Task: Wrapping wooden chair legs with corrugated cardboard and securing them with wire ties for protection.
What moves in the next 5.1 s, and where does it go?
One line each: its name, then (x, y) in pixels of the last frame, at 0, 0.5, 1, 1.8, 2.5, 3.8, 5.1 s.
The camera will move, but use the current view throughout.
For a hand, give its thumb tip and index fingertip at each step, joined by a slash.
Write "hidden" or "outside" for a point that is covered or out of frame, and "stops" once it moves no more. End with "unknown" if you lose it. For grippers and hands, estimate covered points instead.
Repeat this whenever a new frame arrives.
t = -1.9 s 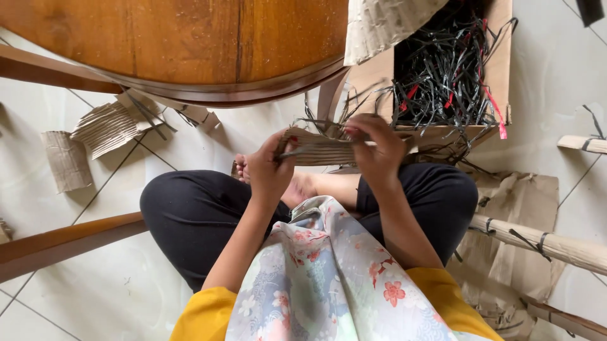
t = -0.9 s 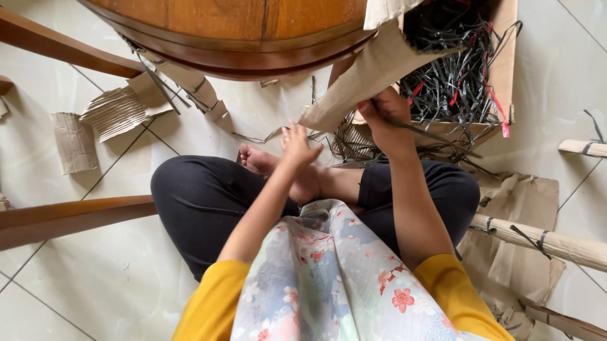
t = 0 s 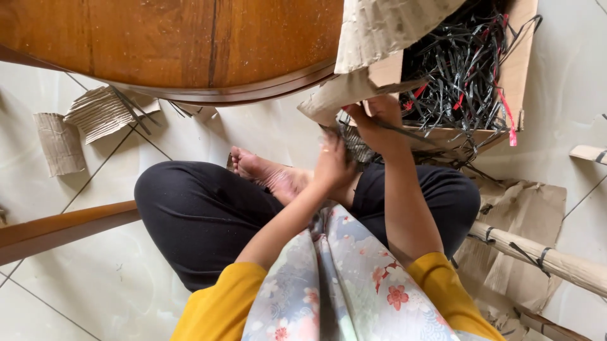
long corrugated cardboard strip: (341, 95) (334, 103) (326, 96) (336, 95) stops
wide black plastic tie: (400, 131) (385, 142) (365, 124) (396, 106) (376, 81) hidden (346, 98)
left hand: (356, 161)/(344, 135) (329, 162)/(332, 150) (342, 96)/(312, 74) (336, 113)/(304, 84) (316, 82)/(318, 85) (353, 90)/(360, 81) (340, 118)/(366, 90)
right hand: (346, 105)/(344, 93) (342, 108)/(341, 98) (341, 95)/(355, 87) (396, 122)/(396, 141) (380, 60)/(386, 79) (355, 89)/(357, 89) (362, 100)/(360, 103)

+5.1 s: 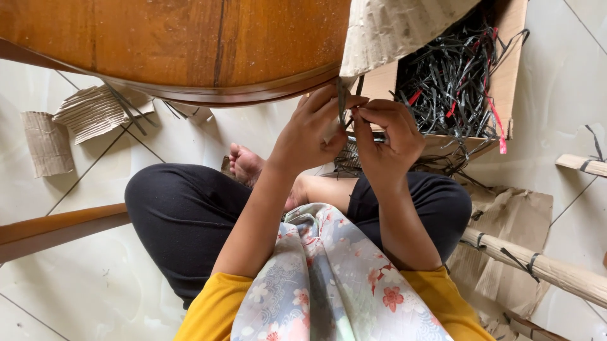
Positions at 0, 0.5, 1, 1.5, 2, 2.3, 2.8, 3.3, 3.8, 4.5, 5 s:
wide black plastic tie: (345, 106) (337, 114) (353, 114) (350, 98) (345, 105) (338, 108) (332, 110) (337, 107) (335, 93) (325, 94) (318, 105)
left hand: (339, 125)/(365, 98) (350, 125)/(363, 99) (349, 104)/(363, 98) (340, 94)/(354, 90) (339, 94)/(334, 85) (313, 105)/(326, 97) (301, 117)/(307, 116) (315, 100)/(311, 99) (304, 103)/(288, 103) (326, 113)/(317, 95) (340, 90)/(338, 84)
right hand: (361, 108)/(360, 110) (354, 133)/(359, 135) (367, 124)/(368, 130) (349, 102)/(348, 102) (358, 103)/(345, 105) (350, 111)/(340, 108) (350, 104)/(350, 109) (344, 129)/(344, 133) (353, 99)/(364, 104) (347, 75)/(350, 87) (347, 79)/(350, 91)

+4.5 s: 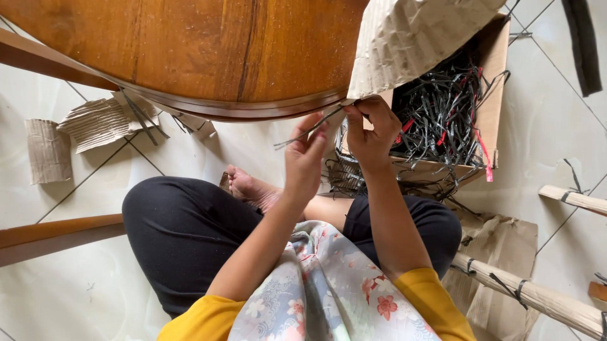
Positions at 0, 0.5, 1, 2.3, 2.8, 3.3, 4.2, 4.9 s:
wide black plastic tie: (327, 117) (320, 127) (350, 107) (338, 114) (341, 115) (344, 112) (344, 115) (350, 111)
left hand: (327, 135)/(319, 118) (342, 115)/(340, 109) (347, 109)/(349, 111) (342, 110)/(344, 99) (335, 123)/(337, 119) (327, 126)/(338, 111) (331, 112)/(322, 104) (324, 106)/(317, 115)
right hand: (349, 101)/(351, 112) (349, 105)/(351, 116) (364, 109)/(361, 118) (353, 121)/(354, 116) (352, 110)/(349, 109) (357, 119)/(349, 117) (360, 114)/(352, 112) (368, 106)/(367, 115)

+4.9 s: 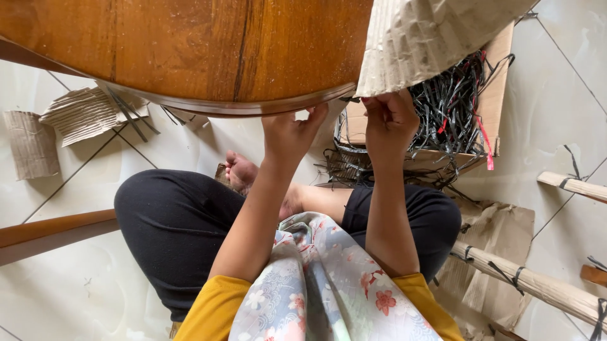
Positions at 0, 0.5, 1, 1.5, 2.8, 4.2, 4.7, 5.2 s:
wide black plastic tie: (351, 99) (367, 105) stops
thin black plastic tie: hidden hidden (358, 154) (407, 122) (349, 107) (325, 137) (323, 142) (327, 138)
left hand: (323, 94)/(316, 104) (337, 173)/(340, 171) (344, 191)/(350, 196) (345, 190)/(350, 195) (309, 93)/(314, 85) (334, 136)/(329, 132) (330, 142)/(329, 137) (331, 149)/(331, 146)
right hand: (369, 93)/(368, 102) (378, 175)/(377, 164) (366, 156)/(363, 155) (404, 139)/(383, 155) (352, 98)/(344, 108) (326, 154)/(324, 159) (330, 132)/(336, 133) (330, 136)/(337, 132)

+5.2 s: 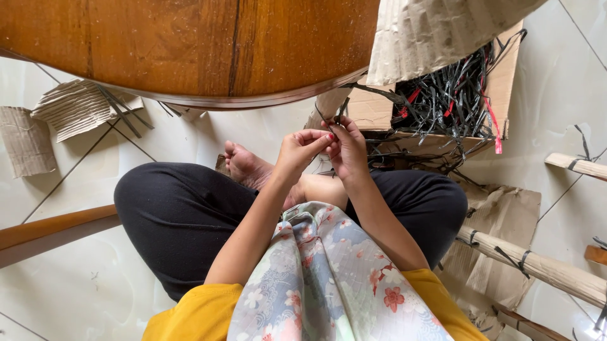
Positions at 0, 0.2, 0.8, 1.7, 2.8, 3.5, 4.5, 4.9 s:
thin black plastic tie: (328, 125) (328, 128) (330, 134) (319, 111) (323, 110) (326, 110) (335, 115) (332, 117)
left hand: (333, 137)/(333, 134) (332, 140)/(332, 137) (313, 122)/(321, 131) (270, 104)/(269, 97) (302, 105)/(309, 115) (327, 118)/(327, 113) (338, 126)/(333, 113) (328, 116)/(329, 112)
right hand: (331, 123)/(338, 119) (334, 127)/(338, 124) (342, 130)/(344, 125) (334, 112)/(330, 115) (347, 103)/(332, 103) (345, 103)/(334, 104) (339, 122)/(345, 113) (329, 122)/(335, 115)

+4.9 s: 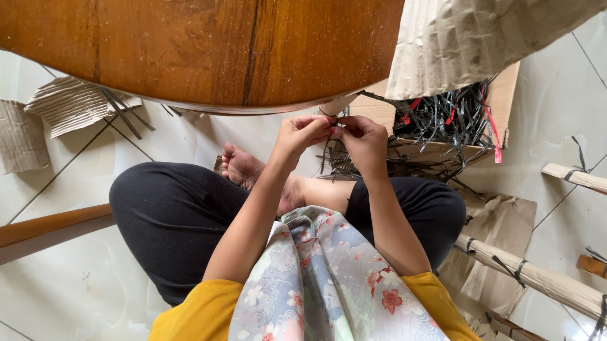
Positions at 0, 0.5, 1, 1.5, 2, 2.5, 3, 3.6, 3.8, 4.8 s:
thin black plastic tie: hidden hidden hidden hidden hidden hidden hidden hidden (349, 150) (327, 158)
left hand: (330, 122)/(331, 118) (331, 123)/(331, 123) (333, 123)/(334, 123) (325, 124)/(331, 119) (323, 124)/(326, 122) (311, 120)/(310, 116) (313, 118)/(308, 116) (324, 169)/(325, 168) (327, 171)/(329, 169) (322, 152)/(322, 151)
right hand: (330, 128)/(337, 121) (335, 124)/(336, 124) (335, 121)/(336, 118) (339, 124)/(345, 117) (334, 127)/(341, 115) (349, 121)/(350, 117) (348, 117)/(348, 111) (363, 158)/(360, 150) (353, 153)/(358, 140) (333, 166)/(332, 165)

